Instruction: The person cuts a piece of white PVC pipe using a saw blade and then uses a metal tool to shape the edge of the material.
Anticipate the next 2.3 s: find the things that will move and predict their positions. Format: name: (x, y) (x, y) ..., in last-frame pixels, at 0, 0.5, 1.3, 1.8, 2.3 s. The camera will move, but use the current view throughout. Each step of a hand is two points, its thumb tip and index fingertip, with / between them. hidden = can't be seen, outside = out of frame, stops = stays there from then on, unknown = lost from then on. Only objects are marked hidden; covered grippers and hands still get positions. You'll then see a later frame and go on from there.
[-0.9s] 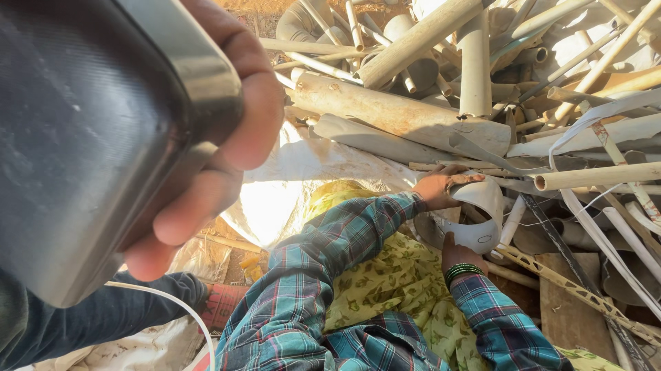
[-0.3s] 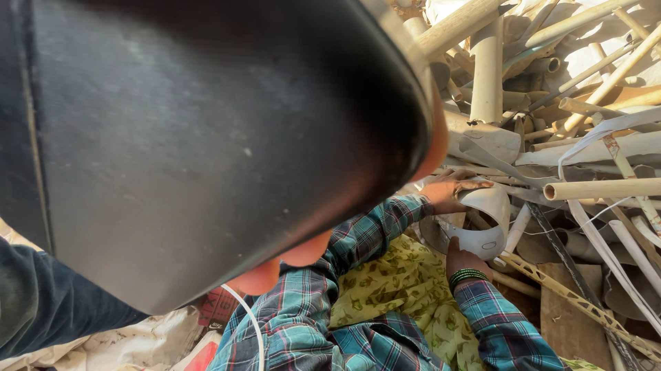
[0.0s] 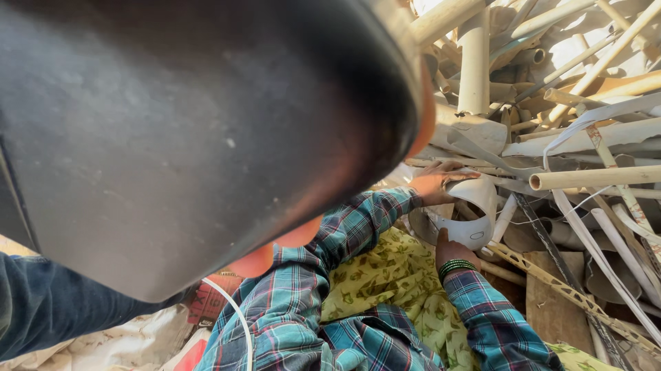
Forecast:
long metal blade tool with red handle: hidden hidden (553, 246) (444, 269) hidden
right hand: (447, 254)/(447, 230) (441, 246)/(439, 223) (561, 213)/(548, 200) (436, 242)/(421, 222) (649, 258)/(636, 240)

